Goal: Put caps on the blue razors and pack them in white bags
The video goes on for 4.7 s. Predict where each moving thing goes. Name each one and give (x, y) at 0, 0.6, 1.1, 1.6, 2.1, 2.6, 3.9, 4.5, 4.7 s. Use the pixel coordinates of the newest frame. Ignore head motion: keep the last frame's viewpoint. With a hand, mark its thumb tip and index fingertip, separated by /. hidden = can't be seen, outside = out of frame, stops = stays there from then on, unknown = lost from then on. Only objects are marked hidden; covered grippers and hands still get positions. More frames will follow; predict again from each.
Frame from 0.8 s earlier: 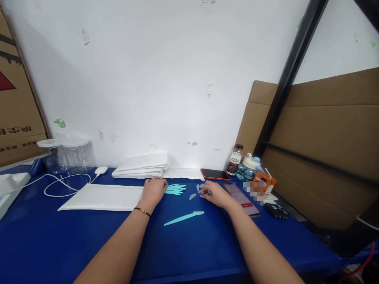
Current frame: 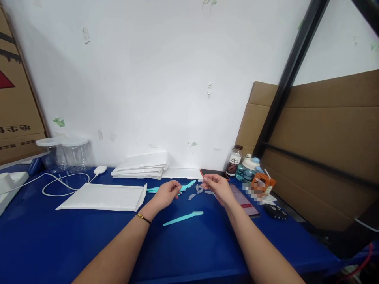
blue razor: (182, 189) (185, 190) (185, 189) (185, 190) (184, 191) (180, 207) stops
blue razor: hidden hidden hidden hidden hidden hidden (180, 197) (177, 213) (177, 213)
clear razor cap: (201, 181) (199, 185) (199, 185) (199, 186) (196, 187) (194, 204) stops
clear razor cap: (192, 196) (192, 196) (192, 196) (192, 196) (192, 196) (192, 197) (189, 195) (193, 211) (193, 211)
left hand: (182, 188)/(180, 192) (182, 189)/(181, 193) (181, 188)/(181, 193) (181, 188)/(181, 193) (181, 188)/(181, 193) (173, 195)/(175, 193) (182, 192)/(181, 198) (166, 195)/(167, 197) (174, 193)/(173, 195)
right hand: (204, 178)/(204, 178) (201, 181)/(202, 185) (202, 180)/(203, 186) (202, 181)/(203, 185) (198, 183)/(200, 187) (195, 196)/(193, 195) (192, 196)/(190, 196) (202, 194)/(201, 193) (198, 197)/(197, 196)

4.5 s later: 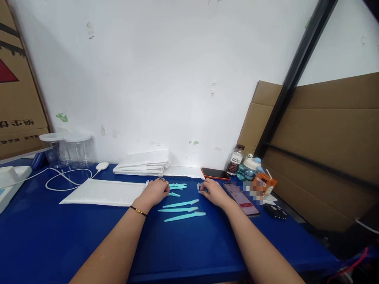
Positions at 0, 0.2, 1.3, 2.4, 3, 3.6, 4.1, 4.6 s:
blue razor: hidden (176, 190) (181, 192) (177, 207) (177, 207) (177, 207) hidden hidden
blue razor: hidden hidden hidden (175, 188) (180, 189) (182, 191) (184, 202) (184, 202)
left hand: (167, 192)/(168, 194) (175, 190)/(174, 192) (180, 191)/(178, 193) (167, 188)/(167, 189) (173, 188)/(173, 188) (177, 191)/(177, 192) (168, 190)/(170, 188) (172, 190)/(171, 192)
right hand: (202, 192)/(202, 191) (198, 195)/(198, 194) (197, 193)/(195, 192) (206, 191)/(204, 190) (196, 189)/(195, 187) (194, 192)/(192, 189) (216, 186)/(213, 185) (207, 195)/(206, 190)

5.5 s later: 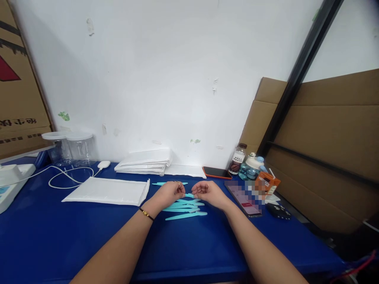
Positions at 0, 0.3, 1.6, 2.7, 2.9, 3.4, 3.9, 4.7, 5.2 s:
blue razor: hidden (175, 186) (183, 189) (182, 201) (182, 201) (182, 201) hidden hidden hidden
blue razor: hidden hidden hidden (177, 184) (182, 185) (182, 185) (184, 196) hidden hidden
blue razor: hidden hidden hidden hidden hidden hidden (177, 186) (180, 192) (187, 195)
left hand: (185, 195)/(184, 196) (174, 188)/(176, 187) (180, 189)/(179, 190) (170, 183)/(172, 185) (174, 184)/(175, 186) (176, 185)/(177, 186) (173, 187)/(176, 183) (174, 190)/(175, 193) (184, 197)/(182, 191)
right hand: (193, 198)/(193, 192) (203, 186)/(200, 185) (194, 189)/(193, 189) (203, 190)/(202, 190) (199, 187)/(199, 185) (196, 188)/(195, 187) (209, 183)/(204, 179) (197, 191)/(193, 191) (195, 193)/(191, 194)

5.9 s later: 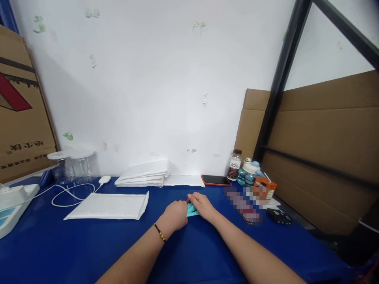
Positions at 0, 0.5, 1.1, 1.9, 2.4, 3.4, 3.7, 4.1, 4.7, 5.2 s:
white padded bag: (109, 206) (109, 206) (110, 205) (164, 187) (151, 190) (159, 190) (174, 191) (182, 194) (179, 180) (185, 179)
bunch of blue razors: (191, 209) (197, 196) (201, 195) (204, 161) (166, 155) hidden hidden hidden hidden hidden
left hand: (184, 217)/(187, 210) (201, 206)/(204, 198) (117, 228)/(135, 190) (178, 189)/(177, 168) (167, 176)/(160, 160) (164, 201)/(166, 182) (161, 192)/(164, 187) (166, 195)/(166, 187) (165, 187)/(161, 185) (165, 184)/(162, 184)
right hand: (189, 195)/(187, 203) (188, 199)/(188, 187) (193, 187)/(192, 192) (203, 149)/(196, 157) (152, 159)/(153, 155) (179, 174)/(177, 175) (198, 170)/(200, 177) (204, 178)/(204, 186) (199, 173)/(199, 174) (166, 169)/(163, 168)

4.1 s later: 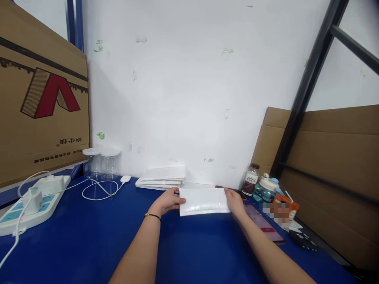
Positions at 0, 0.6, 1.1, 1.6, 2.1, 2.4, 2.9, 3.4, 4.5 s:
white padded bag: (204, 201) (198, 188) (206, 187) stops
white padded bag: (163, 173) (163, 173) (164, 174) (178, 182) (190, 179) (187, 179) (170, 181) (155, 176) hidden
bunch of blue razors: hidden hidden hidden hidden (202, 209) (204, 204) (195, 210) stops
left hand: (189, 200)/(186, 192) (184, 193)/(179, 190) (185, 189)/(181, 189) (166, 174)/(175, 171) (196, 167)/(191, 161) (187, 169)/(183, 164) (173, 172)/(171, 166) (152, 169)/(155, 164) unknown
right hand: (223, 188)/(222, 196) (215, 183)/(214, 183) (185, 175)/(182, 174) (204, 184)/(199, 183) (203, 195)/(199, 200) (207, 193)/(205, 201) (208, 196)/(208, 202) (204, 197)/(203, 202) (197, 199)/(196, 193)

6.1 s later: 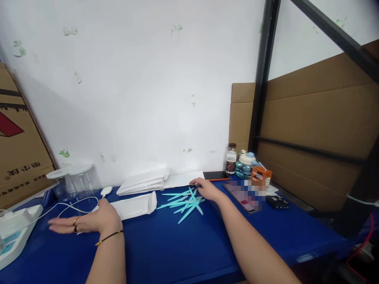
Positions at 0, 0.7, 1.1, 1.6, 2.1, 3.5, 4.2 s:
bunch of blue razors: (185, 203) (186, 207) (189, 205) (189, 207) (183, 216) stops
blue razor: hidden (190, 211) (193, 212) (196, 218) (189, 190) (175, 195) (175, 195)
blue razor: hidden hidden hidden hidden hidden (182, 204) (177, 197)
right hand: (201, 191)/(189, 186) (197, 212)/(194, 202) (199, 213)/(191, 196) (199, 212)/(192, 205) (190, 199)/(194, 196) (189, 203)/(190, 201) (191, 204)/(190, 204)

